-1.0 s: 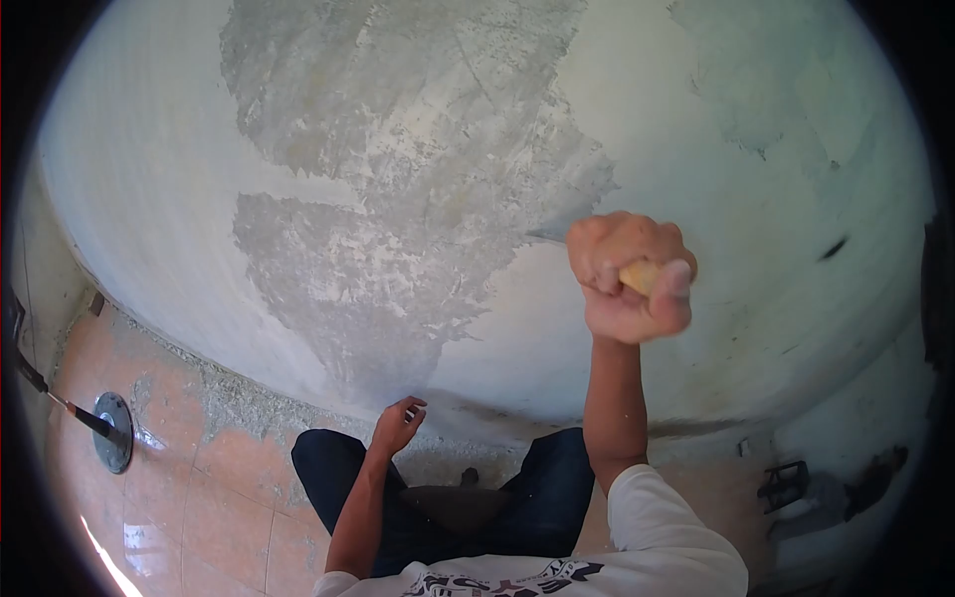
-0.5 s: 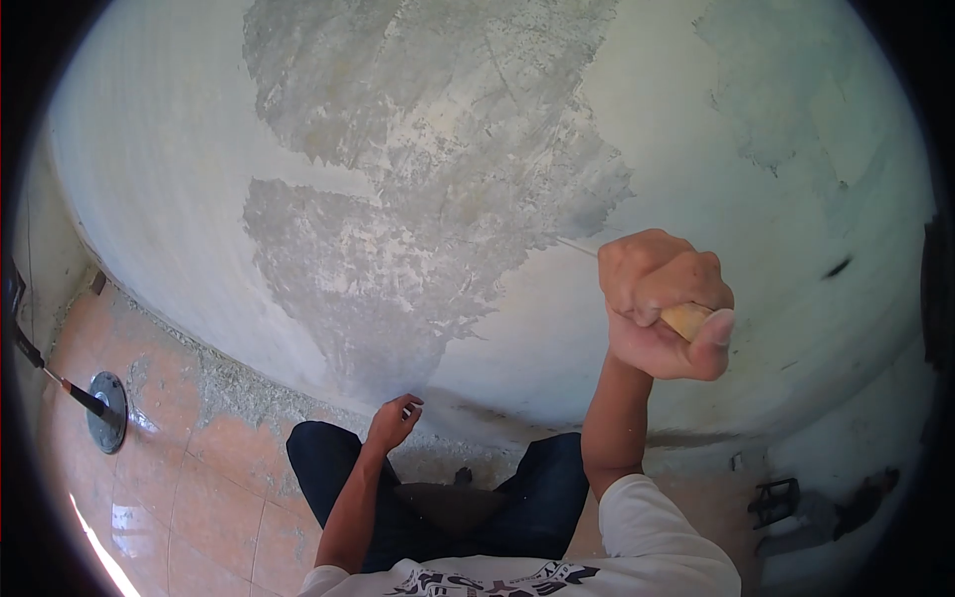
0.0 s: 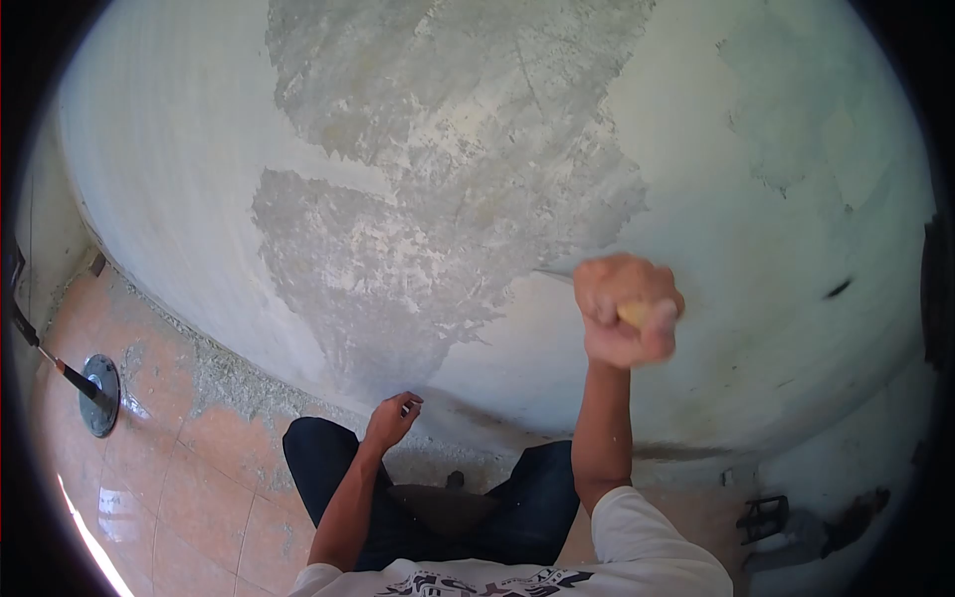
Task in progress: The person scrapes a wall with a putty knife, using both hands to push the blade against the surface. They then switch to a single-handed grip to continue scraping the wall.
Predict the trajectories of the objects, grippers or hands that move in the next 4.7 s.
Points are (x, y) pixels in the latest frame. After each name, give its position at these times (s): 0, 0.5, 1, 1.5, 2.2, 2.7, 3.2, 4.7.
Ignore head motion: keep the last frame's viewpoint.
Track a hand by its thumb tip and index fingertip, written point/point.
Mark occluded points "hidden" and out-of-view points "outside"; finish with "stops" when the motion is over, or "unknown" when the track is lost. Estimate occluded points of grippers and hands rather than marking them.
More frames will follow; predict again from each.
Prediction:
putty knife with wooden handle: (633, 313) (643, 311) (640, 358) (611, 346) (633, 371) (606, 362) (596, 357) (609, 379)
right hand: (678, 314)/(611, 314) (686, 316)/(609, 320) (668, 347)/(606, 338) (651, 339)/(592, 336) (654, 357)/(593, 348) (631, 355)/(575, 345) (629, 357)/(576, 347) (626, 376)/(575, 361)

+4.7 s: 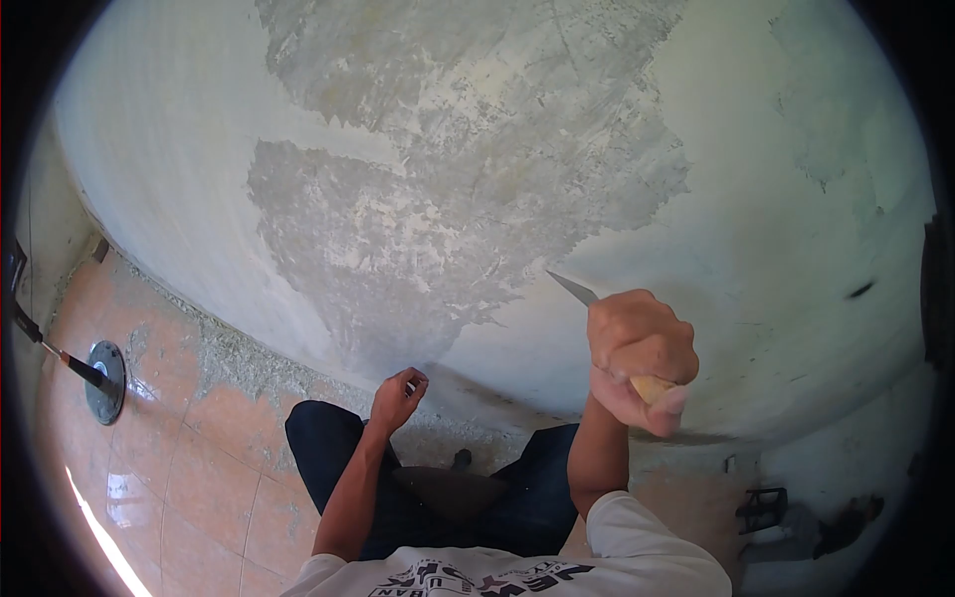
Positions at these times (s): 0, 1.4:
putty knife with wooden handle: (648, 387) (624, 351)
right hand: (670, 386)/(608, 361) (656, 362)/(598, 348)

